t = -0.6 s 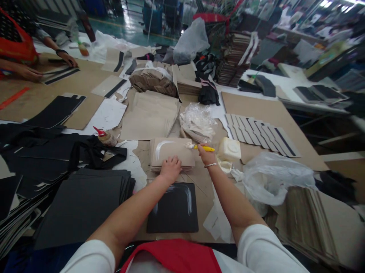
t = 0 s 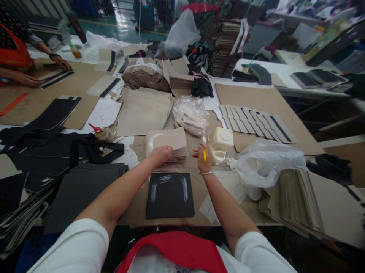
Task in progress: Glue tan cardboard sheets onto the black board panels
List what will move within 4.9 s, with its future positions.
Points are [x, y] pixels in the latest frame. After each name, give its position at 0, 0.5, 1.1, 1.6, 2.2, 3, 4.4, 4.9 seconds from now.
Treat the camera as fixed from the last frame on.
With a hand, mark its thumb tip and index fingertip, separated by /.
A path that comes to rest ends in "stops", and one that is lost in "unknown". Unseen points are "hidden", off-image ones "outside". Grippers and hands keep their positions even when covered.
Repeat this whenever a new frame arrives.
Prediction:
yellow-handled glue brush: [204, 150] [199, 163] [196, 188] [195, 186] [193, 186] [194, 183] [125, 192] [136, 190]
tan cardboard sheet: [167, 143] [161, 158] [169, 192] [169, 191] [169, 191] [168, 191] [165, 192] [165, 192]
black board panel: [83, 196] [83, 196] [83, 196] [83, 196] [83, 196] [83, 196] [87, 195] [96, 201]
left hand: [169, 153]/[169, 152] [148, 176]/[146, 169] [149, 197]/[149, 200] [149, 195]/[147, 201] [150, 195]/[147, 202] [149, 195]/[146, 198] [71, 198]/[56, 199] [72, 202]/[68, 201]
right hand: [200, 148]/[199, 145] [189, 163]/[193, 161] [189, 190]/[190, 188] [188, 188]/[189, 186] [188, 188]/[188, 186] [187, 187]/[189, 184] [116, 202]/[118, 193] [130, 199]/[131, 193]

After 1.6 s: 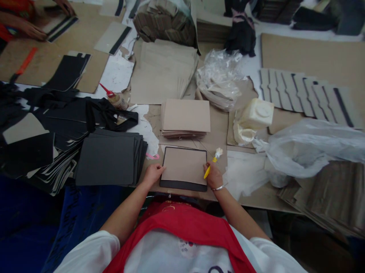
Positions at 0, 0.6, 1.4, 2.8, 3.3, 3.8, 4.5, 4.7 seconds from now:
yellow-handled glue brush: [212, 164] [210, 164] [211, 161] [141, 161] [152, 160] [216, 176] [223, 168] [221, 166]
black board panel: [106, 159] [106, 159] [106, 159] [106, 160] [115, 166] [185, 173] [185, 171] [184, 170]
left hand: [164, 167]/[161, 172] [165, 167]/[161, 172] [164, 167]/[161, 169] [93, 160]/[81, 159] [93, 164]/[90, 163] [164, 167]/[164, 168] [164, 163]/[162, 158] [184, 186]/[186, 177]
right hand: [204, 165]/[205, 164] [205, 165]/[204, 163] [204, 164]/[205, 162] [133, 169]/[135, 162] [146, 168]/[147, 163] [208, 178]/[208, 175] [215, 171]/[218, 163] [218, 165]/[213, 160]

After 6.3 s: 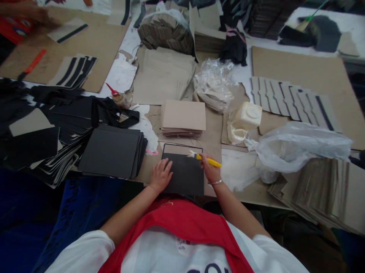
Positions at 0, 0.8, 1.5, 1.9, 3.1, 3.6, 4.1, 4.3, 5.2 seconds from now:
yellow-handled glue brush: [204, 159] [214, 152] [232, 156] [234, 156] [215, 152] [206, 151] [205, 151] [217, 153] [209, 171]
translucent white strip: hidden hidden hidden [229, 154] [187, 152] [183, 151] stops
left hand: [171, 172]/[172, 162] [181, 175]/[182, 167] [188, 170]/[188, 159] [191, 168]/[193, 158] [176, 153]/[173, 154] [168, 147]/[167, 150] [167, 147]/[166, 150] [170, 147]/[168, 142] [163, 169]/[162, 164]
right hand: [202, 157]/[199, 156] [213, 149]/[212, 150] [227, 157]/[228, 155] [227, 156]/[227, 154] [206, 153]/[211, 150] [199, 154]/[200, 150] [199, 155]/[200, 150] [206, 155]/[209, 150] [201, 173]/[203, 168]

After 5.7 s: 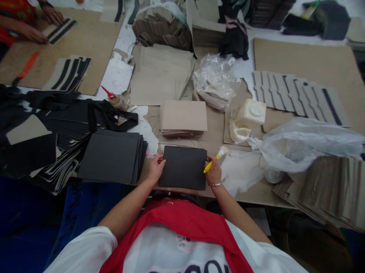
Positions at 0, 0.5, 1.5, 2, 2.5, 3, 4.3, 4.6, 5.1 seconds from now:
yellow-handled glue brush: [215, 160] [222, 155] [186, 151] [211, 181] [180, 110] [206, 97] [220, 142] [215, 168] [212, 167]
tan cardboard sheet: [185, 116] [185, 116] [185, 116] [185, 116] [185, 116] [185, 116] [178, 133] [184, 165] [184, 164]
left hand: [165, 160]/[164, 157] [172, 168]/[174, 162] [185, 192]/[188, 178] [186, 191]/[189, 179] [193, 141]/[193, 127] [191, 138]/[193, 129] unknown
right hand: [207, 162]/[208, 157] [219, 155]/[221, 150] [185, 151]/[183, 151] [209, 179]/[208, 182] [177, 106]/[177, 112] [206, 94]/[204, 98] [209, 143]/[213, 141] [207, 169]/[208, 168] [204, 169]/[205, 168]

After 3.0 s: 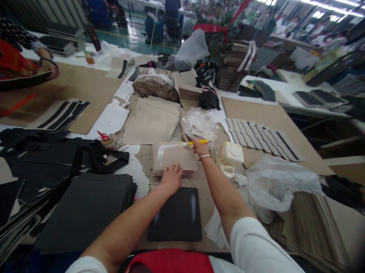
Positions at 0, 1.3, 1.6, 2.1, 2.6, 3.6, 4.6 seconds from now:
yellow-handled glue brush: [193, 143] [211, 188] [208, 213] [205, 211] [202, 209] [200, 198] [201, 204]
tan cardboard sheet: [176, 156] [170, 177] [175, 210] [175, 208] [173, 208] [174, 208] [176, 210]
right hand: [193, 140]/[191, 143] [200, 190]/[204, 186] [200, 216]/[201, 213] [197, 214]/[198, 212] [197, 214]/[196, 212] [190, 207]/[190, 201] [189, 212]/[188, 204]

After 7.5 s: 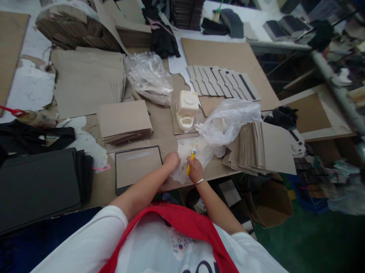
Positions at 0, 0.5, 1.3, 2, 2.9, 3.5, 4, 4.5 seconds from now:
yellow-handled glue brush: [191, 160] [190, 157] [176, 146] [159, 145] [153, 154] [96, 170] [81, 179] [126, 167]
translucent white strip: hidden [179, 157] [156, 161] [136, 153] stops
black board panel: [37, 190] [37, 190] [37, 190] [37, 190] [37, 190] [49, 180] [40, 184] [77, 186]
left hand: [179, 160]/[177, 158] [176, 156]/[174, 153] [150, 168]/[149, 163] [117, 157]/[113, 154] [132, 169]/[127, 156] [9, 196]/outside [7, 197]/outside unknown
right hand: [189, 164]/[186, 160] [186, 160]/[185, 157] [166, 149]/[172, 145] [151, 149]/[154, 146] [151, 160]/[147, 157] [92, 179]/[87, 172] [75, 185]/[73, 179] [116, 176]/[117, 169]

